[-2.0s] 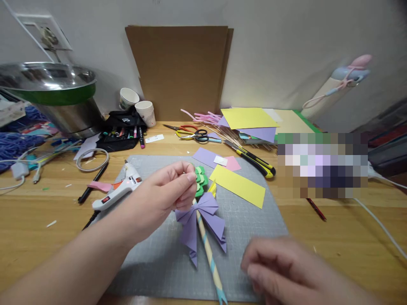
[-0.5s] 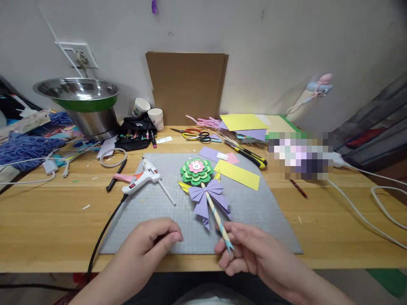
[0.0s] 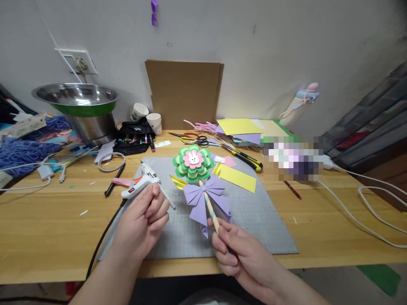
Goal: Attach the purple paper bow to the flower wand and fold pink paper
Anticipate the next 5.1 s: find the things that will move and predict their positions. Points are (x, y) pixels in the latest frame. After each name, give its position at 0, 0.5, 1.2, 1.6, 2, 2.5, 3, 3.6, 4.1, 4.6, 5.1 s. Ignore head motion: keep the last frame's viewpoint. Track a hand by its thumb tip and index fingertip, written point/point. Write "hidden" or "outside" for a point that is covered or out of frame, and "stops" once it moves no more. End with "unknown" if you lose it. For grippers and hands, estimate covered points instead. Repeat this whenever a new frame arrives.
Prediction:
paper flower wand with purple bow: (203, 188) (199, 134) (200, 153) (201, 154) (200, 157) (199, 158) (206, 152) (205, 154) (200, 157) (203, 155) (208, 151)
left hand: (159, 185)/(158, 196) (189, 151)/(188, 158) (195, 168)/(194, 166) (185, 169)/(193, 164) (191, 176)/(195, 171) (190, 171)/(193, 176) (168, 153)/(170, 159) (182, 165)/(190, 161) (185, 165)/(189, 170) (180, 167)/(186, 171) (182, 163)/(183, 164)
right hand: (217, 227)/(212, 226) (212, 164)/(214, 172) (207, 179)/(199, 185) (207, 180)/(200, 184) (206, 181)/(198, 188) (205, 184)/(197, 190) (210, 178)/(203, 183) (209, 180)/(202, 187) (207, 183)/(198, 190) (209, 180)/(201, 187) (210, 175)/(202, 180)

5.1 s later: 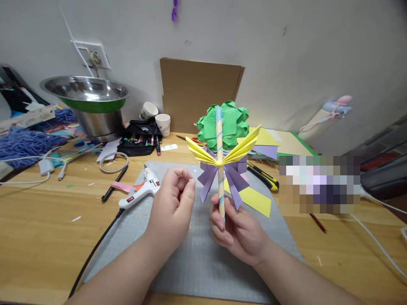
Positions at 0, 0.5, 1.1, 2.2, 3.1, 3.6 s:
paper flower wand with purple bow: (221, 164) (221, 161) (214, 162) (217, 161) (207, 170) (203, 172)
left hand: (193, 181)/(193, 182) (204, 188)/(208, 204) (206, 189)/(206, 187) (188, 178)/(184, 184) (199, 194)/(204, 186) (196, 196)/(205, 189)
right hand: (224, 198)/(213, 202) (225, 195)/(214, 200) (216, 204)/(207, 210) (218, 201)/(215, 213) (220, 214)/(207, 215) (218, 217)/(203, 218)

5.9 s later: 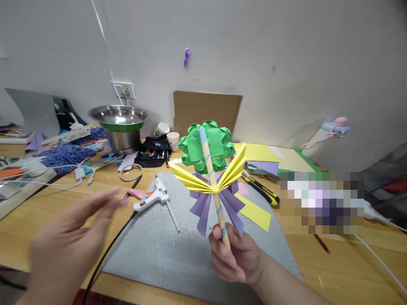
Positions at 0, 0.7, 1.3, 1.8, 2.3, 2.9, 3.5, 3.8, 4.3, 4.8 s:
paper flower wand with purple bow: (214, 186) (201, 201) (201, 202) (206, 205) (205, 211) (208, 178) (201, 198) (207, 205) stops
right hand: (227, 227)/(215, 236) (220, 238)/(204, 249) (219, 237)/(202, 249) (222, 240)/(210, 257) (218, 247)/(203, 258) (211, 218)/(209, 231) (220, 232)/(207, 243) (220, 242)/(209, 255) (220, 244)/(209, 257) (220, 248)/(208, 261)

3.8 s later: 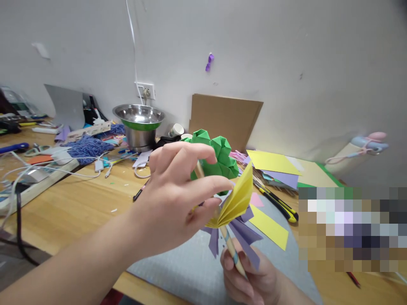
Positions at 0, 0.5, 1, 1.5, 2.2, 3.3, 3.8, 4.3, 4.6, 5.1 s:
left hand: (212, 190)/(228, 189) (214, 189)/(227, 189) (224, 191)/(218, 208) (211, 185)/(215, 196) (214, 199)/(217, 210) (196, 179)/(194, 190) (183, 173)/(184, 176) (194, 179)/(199, 196) (185, 163)/(194, 179) (170, 153)/(175, 150)

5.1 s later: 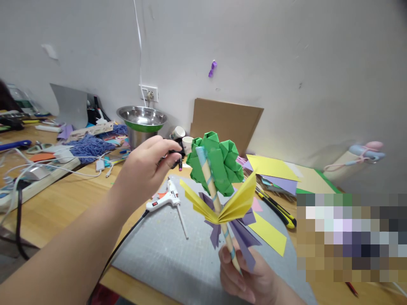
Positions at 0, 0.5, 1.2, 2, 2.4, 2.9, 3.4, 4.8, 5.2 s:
paper flower wand with purple bow: (220, 213) (226, 201) (233, 195) (224, 189) (217, 193) (220, 196) (220, 196) (225, 198) (228, 198)
left hand: (173, 155)/(178, 153) (117, 174)/(117, 172) (199, 210)/(198, 208) (229, 216)/(231, 218) (224, 220)/(222, 221) (223, 218)/(223, 221) (216, 198)/(211, 198) (231, 204)/(224, 206) (232, 204)/(226, 207)
right hand: (238, 252)/(226, 262) (240, 240)/(232, 257) (244, 239)/(235, 251) (227, 229)/(219, 230) (221, 236)/(214, 245) (224, 234)/(217, 242) (226, 228)/(215, 235) (232, 234)/(220, 239) (232, 235)/(221, 240)

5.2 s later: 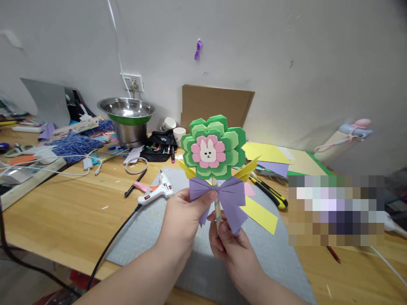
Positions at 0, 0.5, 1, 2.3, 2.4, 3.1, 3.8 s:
left hand: (219, 191)/(214, 194) (218, 192)/(213, 194) (220, 188)/(215, 191) (207, 184)/(206, 182) (206, 183)/(204, 179) (202, 183)/(199, 190) (203, 185)/(197, 190)
right hand: (221, 221)/(211, 227) (223, 222)/(210, 220) (220, 217)/(210, 222) (212, 213)/(204, 216) (213, 213)/(205, 216) (212, 213)/(204, 214) (212, 213)/(205, 218)

